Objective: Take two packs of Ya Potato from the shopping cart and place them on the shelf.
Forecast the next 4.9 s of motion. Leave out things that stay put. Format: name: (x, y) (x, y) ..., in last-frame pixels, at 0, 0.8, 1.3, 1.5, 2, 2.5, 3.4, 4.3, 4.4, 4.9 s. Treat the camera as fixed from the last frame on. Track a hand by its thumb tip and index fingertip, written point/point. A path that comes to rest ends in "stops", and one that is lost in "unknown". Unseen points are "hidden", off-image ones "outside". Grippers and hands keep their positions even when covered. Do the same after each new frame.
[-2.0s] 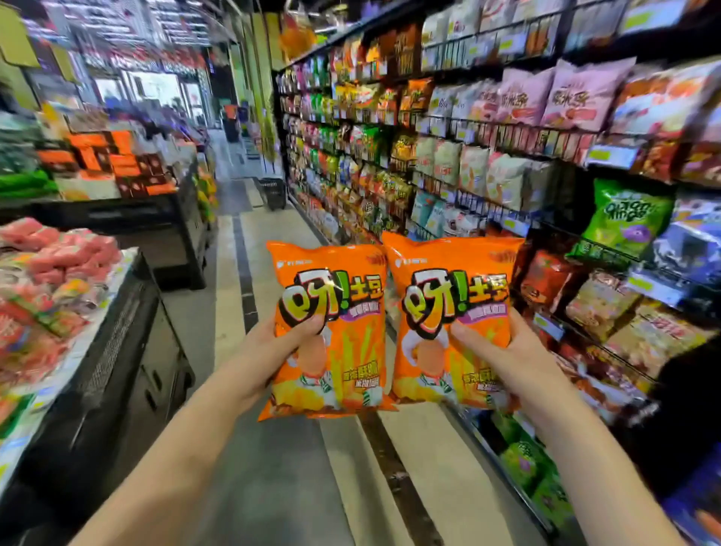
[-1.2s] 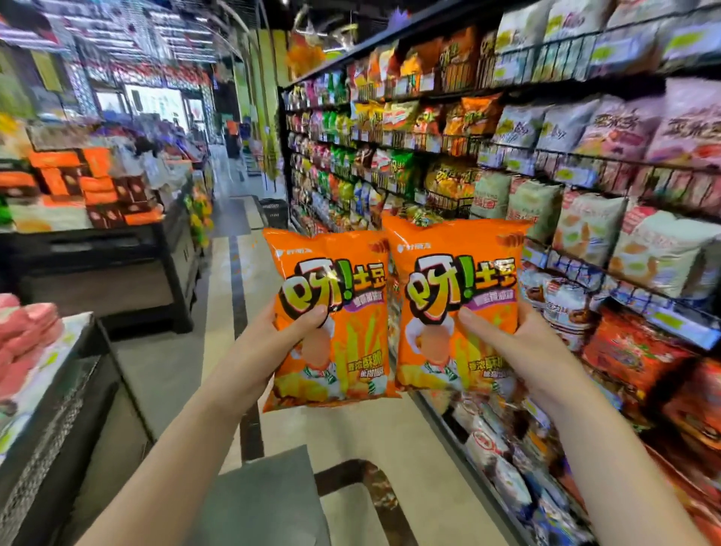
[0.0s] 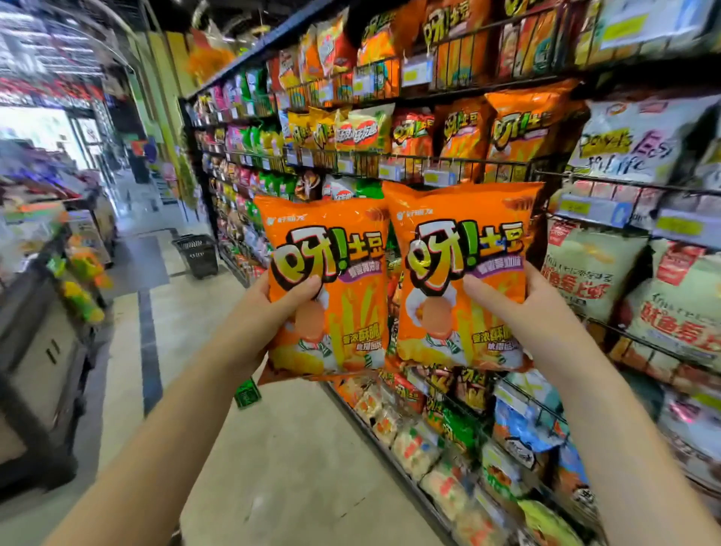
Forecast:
orange Ya Potato snack bag: (327, 288) (373, 169) (405, 142) (410, 134) (413, 111) (442, 115) (445, 130) (450, 142) (449, 141) (444, 143)
orange Ya Potato snack bag: (461, 276) (422, 160) (456, 129) (459, 125) (461, 117) (469, 127) (468, 128) (465, 137) (464, 136) (459, 113)
left hand: (319, 284)/(319, 274) (356, 156)/(369, 159) (387, 133)/(407, 136) (395, 128)/(408, 130) (398, 110)/(404, 108) (421, 125)/(430, 120) (428, 136)/(435, 135) (432, 143)/(427, 145) (431, 142)/(426, 133) (439, 122)/(459, 103)
right hand: (464, 282)/(476, 260) (413, 164)/(447, 159) (450, 128)/(476, 125) (453, 125)/(481, 123) (456, 118)/(479, 115) (466, 130)/(486, 127) (465, 130)/(485, 127) (462, 139)/(483, 135) (461, 139)/(482, 135) (455, 111)/(481, 108)

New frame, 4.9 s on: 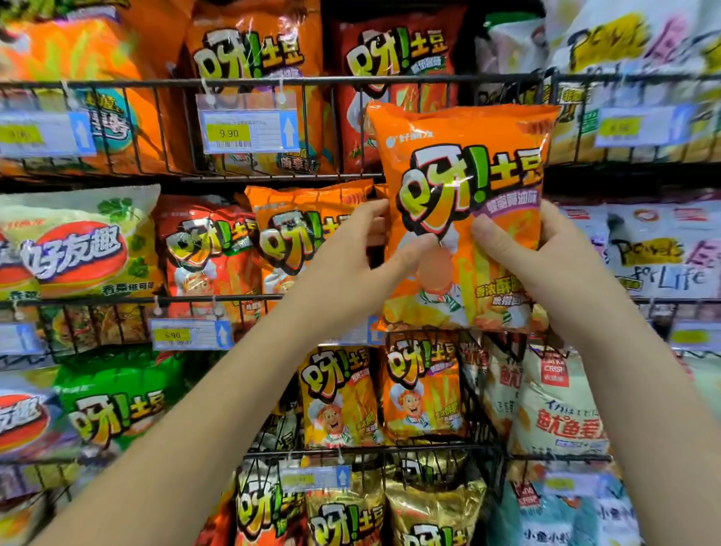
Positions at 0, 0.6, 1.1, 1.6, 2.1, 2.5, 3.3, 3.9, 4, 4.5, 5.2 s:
orange Ya Potato snack bag: (464, 218) (463, 201) (451, 233) (445, 252) (441, 257) (451, 254) hidden hidden hidden hidden hidden
left hand: (431, 238)/(403, 196) (421, 233)/(399, 164) (426, 235)/(403, 200) (427, 251)/(402, 224) (420, 249)/(386, 232) (429, 292)/(400, 231) outside unknown
right hand: (478, 217)/(481, 209) (481, 228)/(489, 190) (488, 231)/(489, 216) (479, 241)/(487, 282) (477, 244)/(490, 276) (480, 294)/(494, 244) outside unknown

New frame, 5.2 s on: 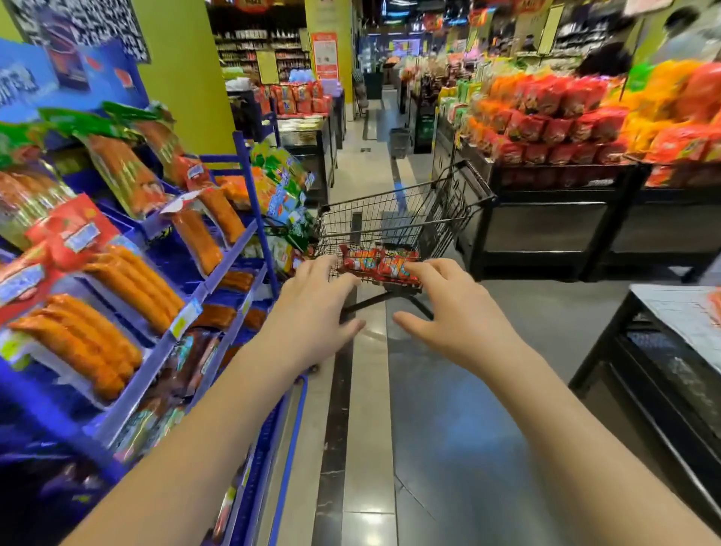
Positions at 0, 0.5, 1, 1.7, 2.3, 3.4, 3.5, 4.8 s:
red Ya Potato snack bag: (359, 262) (359, 262) (359, 262) (359, 262) (359, 262) (359, 256) (360, 251) (351, 248)
left hand: (366, 318)/(358, 275) (370, 227)/(364, 207) (359, 194)/(358, 180) (374, 200)/(372, 195) (372, 220)/(369, 218) (363, 248)/(351, 260) (364, 241)/(355, 256) (351, 244)/(348, 246)
right hand: (394, 312)/(405, 261) (392, 220)/(399, 196) (371, 186)/(379, 173) (387, 193)/(391, 187) (383, 213)/(388, 210) (390, 236)/(398, 237) (391, 237)/(399, 238) (390, 252)/(398, 263)

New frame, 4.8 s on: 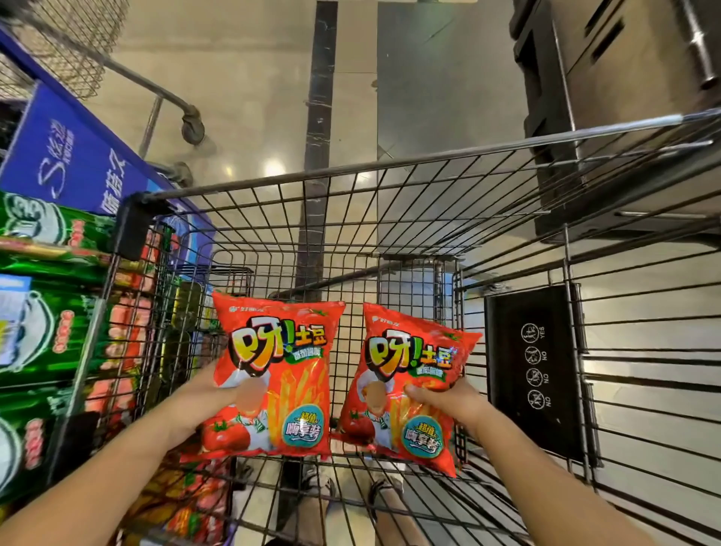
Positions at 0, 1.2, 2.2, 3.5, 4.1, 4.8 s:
red Ya Potato snack bag: (274, 378) (13, 265) hidden hidden hidden hidden
red Ya Potato snack bag: (406, 385) (567, 281) hidden hidden hidden hidden
left hand: (268, 388)/(266, 359) outside/(18, 218) unknown
right hand: (404, 394)/(422, 381) outside/(635, 230) unknown

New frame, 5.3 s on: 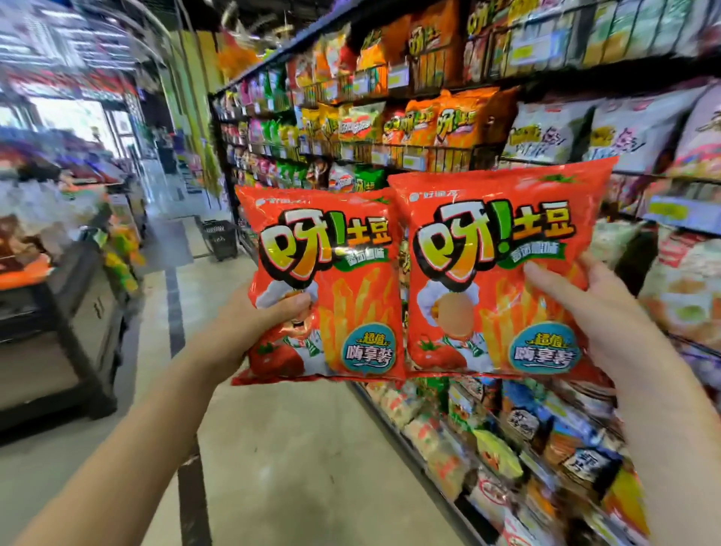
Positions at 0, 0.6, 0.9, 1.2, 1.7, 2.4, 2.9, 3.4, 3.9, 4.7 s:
red Ya Potato snack bag: (322, 285) (276, 201) (273, 148) (310, 124) (350, 101) (354, 73) (354, 61) (363, 54) (354, 56) (358, 63)
red Ya Potato snack bag: (498, 274) (383, 180) (372, 143) (392, 117) (421, 78) (415, 45) (417, 6) outside outside (470, 27)
left hand: (320, 304)/(310, 276) (267, 207)/(265, 193) (262, 150)/(270, 144) (295, 128)/(305, 123) (335, 104)/(350, 99) (343, 77)/(360, 72) (339, 68)/(362, 61) (356, 58)/(364, 55) (342, 60)/(359, 52) (344, 71)/(363, 64)
right hand: (530, 271)/(533, 254) (386, 175)/(395, 165) (374, 135)/(383, 127) (385, 105)/(406, 95) (408, 68)/(432, 59) (403, 34)/(426, 26) outside outside outside (458, 32)/(487, 26)

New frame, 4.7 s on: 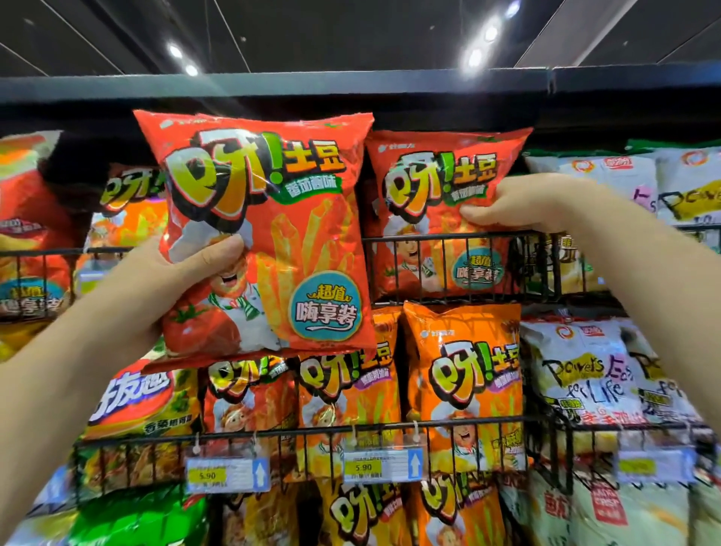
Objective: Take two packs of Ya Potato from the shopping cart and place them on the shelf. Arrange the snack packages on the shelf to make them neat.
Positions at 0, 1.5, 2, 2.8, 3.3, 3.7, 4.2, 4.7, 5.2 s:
red Ya Potato snack bag: (266, 236) (262, 159) (276, 130) (288, 190) (295, 223) (288, 218) (301, 222) stops
left hand: (238, 259)/(251, 238) (243, 164)/(243, 150) unknown
right hand: (451, 215)/(471, 216) (329, 144)/(349, 166) (306, 178)/(339, 156) (295, 203)/(360, 185) (304, 191)/(348, 206) (327, 213)/(354, 201) (400, 205)/(449, 151) (418, 195)/(446, 164) (396, 199)/(420, 159)

